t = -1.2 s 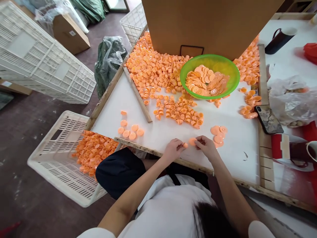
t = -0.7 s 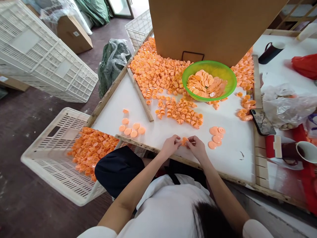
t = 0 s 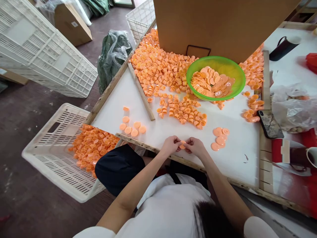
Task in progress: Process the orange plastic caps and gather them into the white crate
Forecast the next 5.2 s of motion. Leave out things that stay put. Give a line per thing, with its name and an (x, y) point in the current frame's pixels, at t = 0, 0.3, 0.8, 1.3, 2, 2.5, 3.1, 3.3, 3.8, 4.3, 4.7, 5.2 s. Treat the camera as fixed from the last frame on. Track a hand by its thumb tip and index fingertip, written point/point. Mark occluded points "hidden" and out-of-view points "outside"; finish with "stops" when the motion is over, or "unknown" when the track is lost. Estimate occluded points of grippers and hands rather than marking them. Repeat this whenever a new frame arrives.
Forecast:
orange plastic disc: (182, 145) (183, 145) (184, 144) (151, 133) (148, 133) stops
orange plastic disc: (215, 146) (215, 146) (215, 146) (217, 145) (210, 145) (184, 141) (181, 141) (182, 140) (181, 140) (182, 141) hidden hidden
small orange plastic cap: hidden hidden hidden hidden (177, 132) (178, 138) hidden hidden hidden hidden hidden hidden
left hand: (183, 142)/(181, 143) (183, 142)/(181, 143) (183, 142)/(181, 143) (151, 130)/(151, 126) (177, 135)/(179, 130) (179, 139)/(180, 136) (181, 141)/(180, 140) (182, 141)/(181, 140) (182, 141)/(180, 140) (180, 140)/(181, 138) (164, 131)/(166, 126) (184, 128)/(183, 125)
right hand: (183, 144)/(186, 144) (182, 145)/(185, 143) (183, 141)/(186, 143) (214, 145)/(216, 143) (207, 145)/(210, 146) (186, 140)/(189, 141) (181, 140)/(185, 140) (180, 140)/(185, 139) (180, 143)/(184, 140) (180, 137)/(184, 138) (219, 140)/(222, 136) (214, 139)/(217, 140)

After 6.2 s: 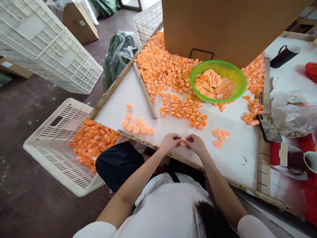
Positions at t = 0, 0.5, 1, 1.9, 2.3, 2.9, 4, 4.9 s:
orange plastic disc: (183, 141) (182, 142) (181, 140) (150, 134) stops
orange plastic disc: (217, 143) (217, 143) (217, 143) (215, 144) (206, 141) (184, 143) (184, 144) hidden
orange plastic disc: hidden hidden hidden hidden hidden (220, 139) (220, 139) (213, 136)
small orange plastic cap: hidden hidden hidden (192, 126) (185, 143) hidden hidden hidden
left hand: (184, 140)/(183, 140) (184, 140)/(182, 141) (182, 140)/(182, 141) (195, 128)/(195, 124) (187, 141)/(186, 142) (184, 140)/(184, 142) (185, 140)/(185, 141) (170, 124)/(169, 120)
right hand: (183, 140)/(186, 141) (183, 140)/(185, 141) (182, 143)/(186, 141) (212, 144)/(215, 141) (209, 140)/(207, 138) (184, 140)/(187, 141) (184, 139)/(185, 141) (211, 137)/(213, 134)

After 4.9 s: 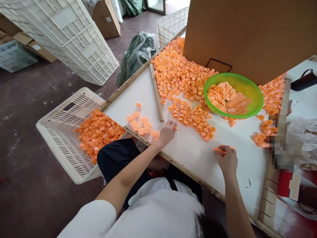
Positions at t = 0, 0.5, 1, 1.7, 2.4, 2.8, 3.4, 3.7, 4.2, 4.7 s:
orange plastic disc: (219, 151) (198, 154) (185, 152) (186, 150) (174, 146) hidden hidden hidden hidden hidden
orange plastic disc: hidden (223, 149) (223, 149) (223, 149) (223, 149) (222, 148) (219, 151) (194, 153) (184, 152) (186, 149)
small orange plastic cap: (175, 127) (185, 150) hidden hidden hidden hidden hidden hidden hidden hidden
small orange plastic cap: hidden hidden hidden hidden hidden hidden (178, 131) (185, 150) hidden hidden
left hand: (176, 130)/(177, 126) (186, 152)/(188, 144) (186, 152)/(186, 150) (184, 152)/(185, 150) (170, 145)/(176, 143) (169, 128)/(171, 126) (178, 133)/(178, 129) (185, 154)/(187, 148) (184, 151)/(184, 150) (184, 152)/(184, 150)
right hand: (217, 151)/(219, 148) (199, 151)/(201, 151) (185, 149)/(188, 150) (184, 154)/(188, 151) (199, 147)/(201, 147) (222, 151)/(223, 146) (219, 150)/(222, 151) (196, 151)/(199, 151) (184, 150)/(188, 151) (184, 152)/(188, 151)

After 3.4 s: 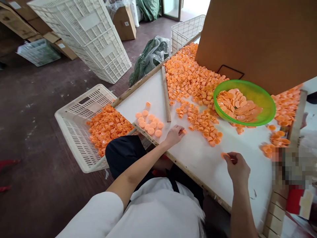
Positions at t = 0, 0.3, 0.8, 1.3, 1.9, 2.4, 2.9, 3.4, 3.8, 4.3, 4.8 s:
orange plastic disc: (225, 155) (200, 155) (189, 153) (191, 150) (188, 152) (162, 138) stops
orange plastic disc: hidden (232, 163) (232, 163) (232, 163) (232, 163) (233, 163) (229, 163) (204, 157) (190, 151) stops
small orange plastic cap: (184, 132) (190, 152) hidden hidden hidden hidden hidden hidden hidden hidden hidden
small orange plastic cap: hidden hidden hidden hidden hidden hidden (203, 150) (189, 152) hidden hidden hidden
left hand: (184, 134)/(185, 130) (190, 155)/(192, 149) (189, 152)/(188, 152) (188, 153)/(189, 151) (185, 150)/(187, 148) (208, 144)/(209, 140) (206, 154)/(200, 150) (193, 147)/(187, 147) (190, 152)/(189, 151) (189, 154)/(188, 151) (189, 154)/(188, 152)
right hand: (225, 155)/(228, 156) (202, 153)/(204, 154) (189, 151)/(193, 153) (188, 154)/(193, 153) (191, 149)/(193, 151) (229, 163)/(235, 162) (225, 163)/(231, 160) (206, 155)/(207, 154) (189, 149)/(192, 150) (188, 151)/(191, 151) (188, 154)/(191, 152)

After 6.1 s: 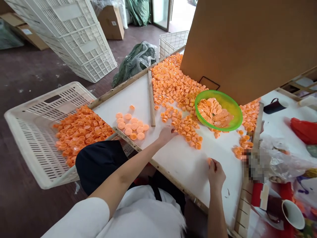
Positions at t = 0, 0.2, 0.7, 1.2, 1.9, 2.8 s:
orange plastic disc: (210, 161) (207, 163) (175, 158) (173, 156) (174, 157) hidden
small orange plastic cap: (175, 131) (171, 143) hidden hidden hidden hidden
bunch of assembled orange caps: (131, 126) (131, 126) (131, 126) (131, 126) (131, 126) (119, 109)
left hand: (178, 133)/(176, 131) (171, 145)/(172, 141) (171, 154)/(171, 152) (171, 157)/(172, 156) (170, 157)/(171, 156) (125, 116)/(125, 114)
right hand: (211, 161)/(211, 160) (209, 162)/(208, 162) (176, 156)/(177, 157) (173, 155)/(176, 158) (173, 153)/(176, 157) (177, 153)/(178, 156)

